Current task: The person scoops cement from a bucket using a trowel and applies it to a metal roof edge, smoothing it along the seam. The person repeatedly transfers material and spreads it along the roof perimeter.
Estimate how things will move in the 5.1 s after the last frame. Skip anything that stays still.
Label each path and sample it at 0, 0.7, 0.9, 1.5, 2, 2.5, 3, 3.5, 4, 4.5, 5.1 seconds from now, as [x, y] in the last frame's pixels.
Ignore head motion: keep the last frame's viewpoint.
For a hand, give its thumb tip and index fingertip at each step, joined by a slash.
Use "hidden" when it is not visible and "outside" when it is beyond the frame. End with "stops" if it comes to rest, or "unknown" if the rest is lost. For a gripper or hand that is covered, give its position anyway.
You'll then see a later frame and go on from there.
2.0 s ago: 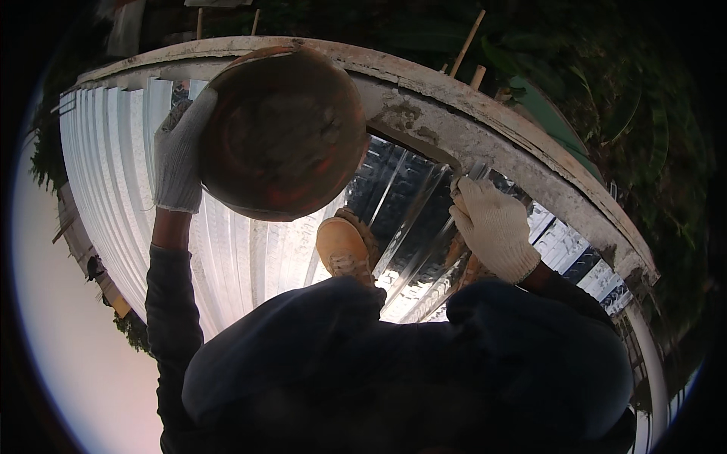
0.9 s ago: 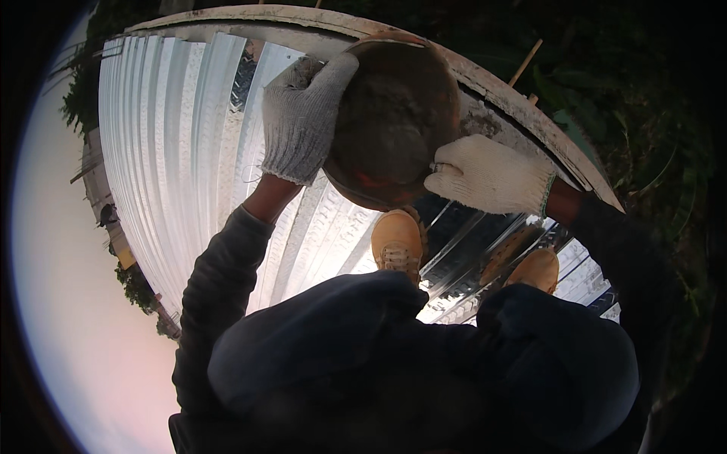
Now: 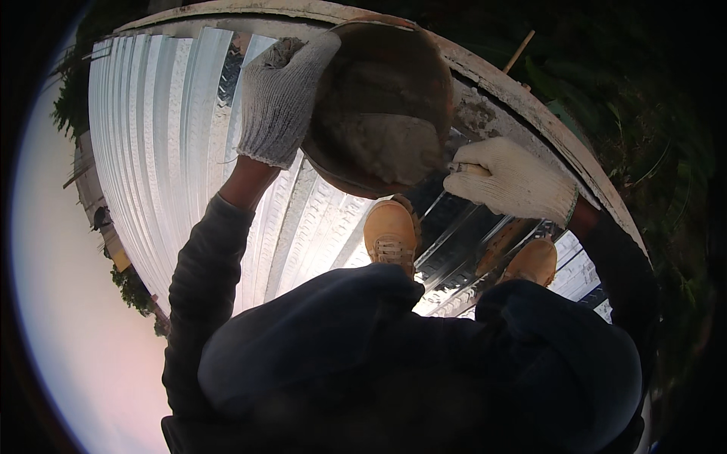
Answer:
cement-stained orange bucket: [378, 109] [356, 107] [354, 109] [355, 108] [352, 106] [355, 106] [355, 105] [357, 105] [411, 109] [421, 105] [378, 91]
wooden-handled cement trowel: [402, 150] [515, 140] [500, 148] [491, 150] [484, 152] [495, 163] [515, 168] [497, 163] [491, 98] [426, 129] [541, 207]
left hand: [328, 45]/[330, 54] [265, 58]/[272, 53] [262, 60]/[272, 58] [269, 55]/[278, 53] [267, 53]/[273, 47] [270, 49]/[276, 46] [268, 49]/[272, 43] [272, 46]/[277, 42] [365, 43]/[357, 59] [394, 36]/[375, 43] [300, 29]/[305, 23]
right hand: [455, 184]/[472, 191] [530, 208]/[540, 196] [518, 220]/[524, 204] [505, 211]/[514, 197] [502, 219]/[511, 203] [507, 228]/[515, 215] [521, 231]/[531, 216] [515, 226]/[522, 210] [528, 177]/[536, 160] [456, 165]/[466, 164] [558, 267]/[558, 265]

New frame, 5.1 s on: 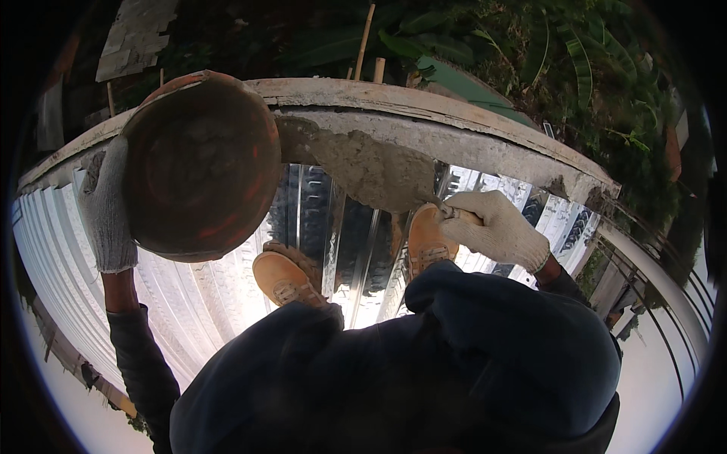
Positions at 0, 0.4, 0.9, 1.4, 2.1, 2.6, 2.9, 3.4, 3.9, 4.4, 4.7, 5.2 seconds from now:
wooden-handled cement trowel: [394, 179] [503, 166] [488, 178] [465, 167] [234, 138] [243, 173] [238, 194] [286, 181] [510, 164] [490, 171] [485, 170] [501, 166]
left hand: [117, 158]/[121, 146] [112, 158]/[115, 144] [106, 153]/[113, 142] [111, 154]/[118, 145] [153, 118]/[153, 136] [153, 122]/[154, 135] [150, 126]/[152, 135] [135, 137]/[142, 133] [124, 145]/[129, 137] [121, 140]/[130, 134] stops
right hand: [444, 227]/[450, 221] [523, 209]/[534, 204] [510, 221]/[520, 217] [499, 210]/[506, 199] [304, 156]/[290, 140] [290, 180]/[316, 167] [286, 202]/[313, 192] [357, 206]/[375, 200] [532, 203]/[540, 198] [513, 219]/[520, 214] [511, 219]/[518, 214] [524, 213]/[530, 205]

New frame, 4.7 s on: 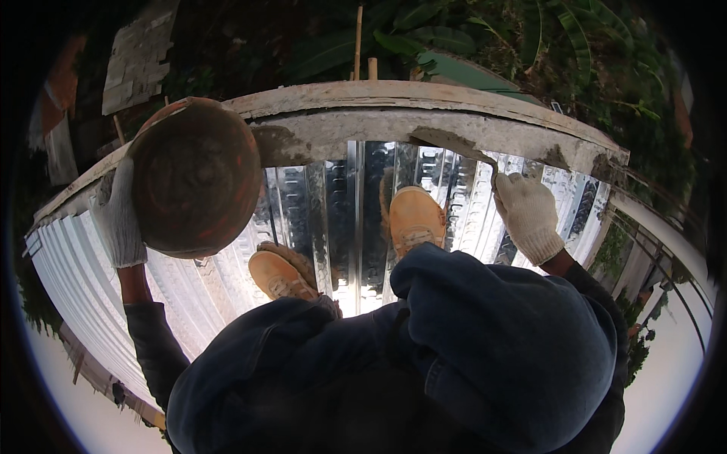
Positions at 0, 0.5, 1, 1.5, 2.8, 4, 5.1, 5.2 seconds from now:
cement-stained orange bucket: [194, 177] [194, 178] [193, 180] [193, 179] [193, 192] [131, 249] [136, 259] [135, 259]
wooden-handled cement trowel: [463, 148] [481, 141] [516, 160] [494, 144] [224, 193] [301, 106] [292, 151] [294, 165]
left hand: [123, 165]/[131, 161] [123, 167]/[130, 161] [124, 171]/[131, 169] [123, 168]/[129, 162] [145, 179]/[151, 188] [92, 296]/[98, 278] [105, 305]/[109, 285] [104, 304]/[109, 285]
right hand: [500, 194]/[505, 188] [513, 186]/[519, 178] [547, 195]/[549, 191] [531, 177]/[535, 172] [262, 201]/[271, 183] [353, 156]/[363, 142] [351, 190]/[345, 176] [350, 197]/[346, 183]

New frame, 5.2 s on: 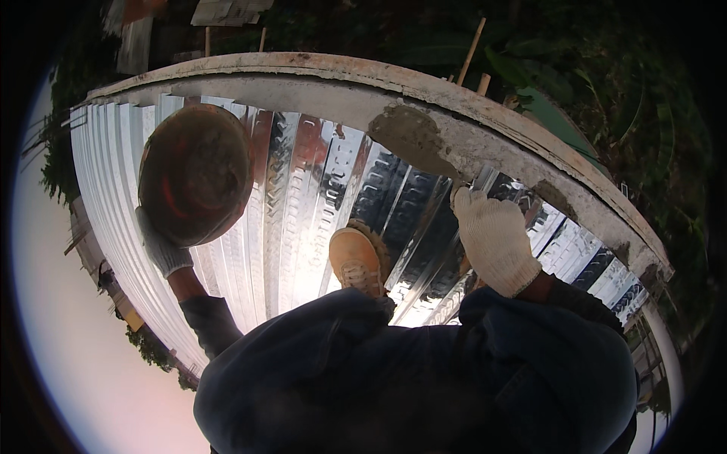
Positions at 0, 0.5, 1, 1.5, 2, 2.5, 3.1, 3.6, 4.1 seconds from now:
cement-stained orange bucket: [195, 175] [197, 175] [196, 172] [206, 164] [231, 156] [338, 149] [312, 157] [227, 214] [230, 225]
wooden-handled cement trowel: [427, 160] [449, 140] [456, 171] [460, 179] [427, 176] [370, 113] [317, 192] [302, 97] [268, 75]
left hand: [140, 209]/[152, 190] [140, 208]/[150, 191] [141, 207]/[148, 192] [141, 193]/[147, 183] [148, 177]/[159, 167] [289, 131]/[281, 157] [246, 159]/[255, 183] [171, 248]/[179, 241] [187, 271]/[192, 262]
right hand: [468, 217]/[471, 203] [477, 202]/[486, 188] [485, 222]/[493, 211] [488, 234]/[495, 222] [478, 230]/[481, 214] [437, 156]/[432, 129] [370, 222]/[383, 223] [349, 163]/[362, 148] [297, 124]/[304, 110]

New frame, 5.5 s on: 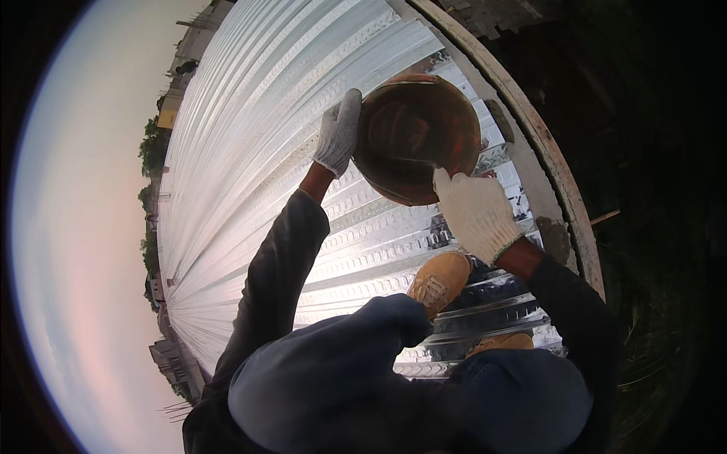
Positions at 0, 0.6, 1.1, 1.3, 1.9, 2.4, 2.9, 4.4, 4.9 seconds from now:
cement-stained orange bucket: [416, 140] [427, 138] [424, 141] [425, 142] [424, 142] [422, 142] [425, 145] [449, 164] [430, 164]
wooden-handled cement trowel: [409, 160] [449, 137] [454, 151] [457, 156] [459, 161] [457, 159] [461, 131] [462, 165] [425, 181]
left hand: [355, 88]/[371, 112] [379, 89]/[393, 108] [381, 88]/[391, 109] [380, 89]/[390, 110] [379, 92]/[389, 115] [375, 92]/[385, 117] [379, 92]/[387, 118] [417, 125]/[414, 139] [371, 131]/[377, 145]
right hand: [454, 197]/[453, 171] [472, 185]/[470, 155] [478, 197]/[477, 167] [480, 203]/[481, 174] [479, 209]/[479, 175] [476, 208]/[477, 175] [475, 186]/[478, 156] [491, 184]/[500, 194] [452, 212]/[456, 222]

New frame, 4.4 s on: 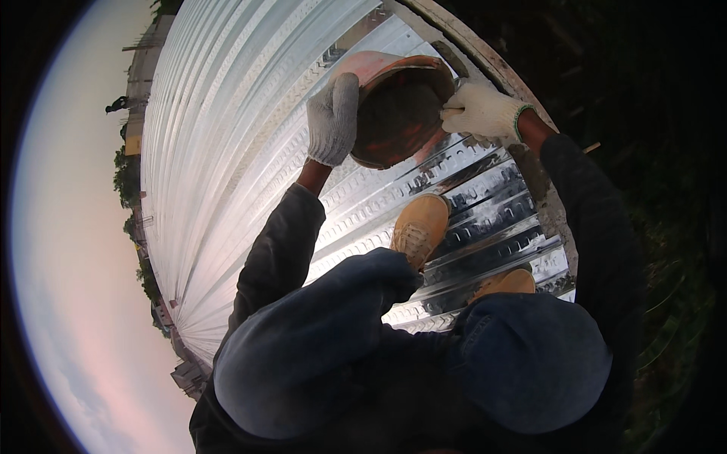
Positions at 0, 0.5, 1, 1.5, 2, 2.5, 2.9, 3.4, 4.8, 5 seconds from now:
cement-stained orange bucket: [395, 109] [375, 112] [373, 102] [320, 120] [329, 116] [329, 119] [330, 116] [330, 116] [337, 116] [337, 117]
wooden-handled cement trowel: [412, 110] [376, 133] [369, 128] [451, 58] [463, 70] [457, 55] [461, 68] [462, 67] [469, 74] [464, 82]
left hand: [352, 77]/[355, 94] [306, 93]/[318, 108] [277, 103]/[303, 116] [243, 141]/[269, 134] [248, 130]/[276, 130] [250, 135]/[275, 130] [251, 126]/[275, 128] [250, 129]/[275, 131] [258, 120]/[281, 130] [256, 119]/[279, 130]
right hand: [447, 121]/[460, 131] [412, 158]/[419, 168] [403, 160]/[406, 178] [469, 119]/[473, 104] [466, 127]/[475, 97] [473, 99]/[476, 82] [462, 128]/[473, 103] [461, 132]/[468, 112] [468, 140]/[475, 119] [465, 138]/[472, 116]

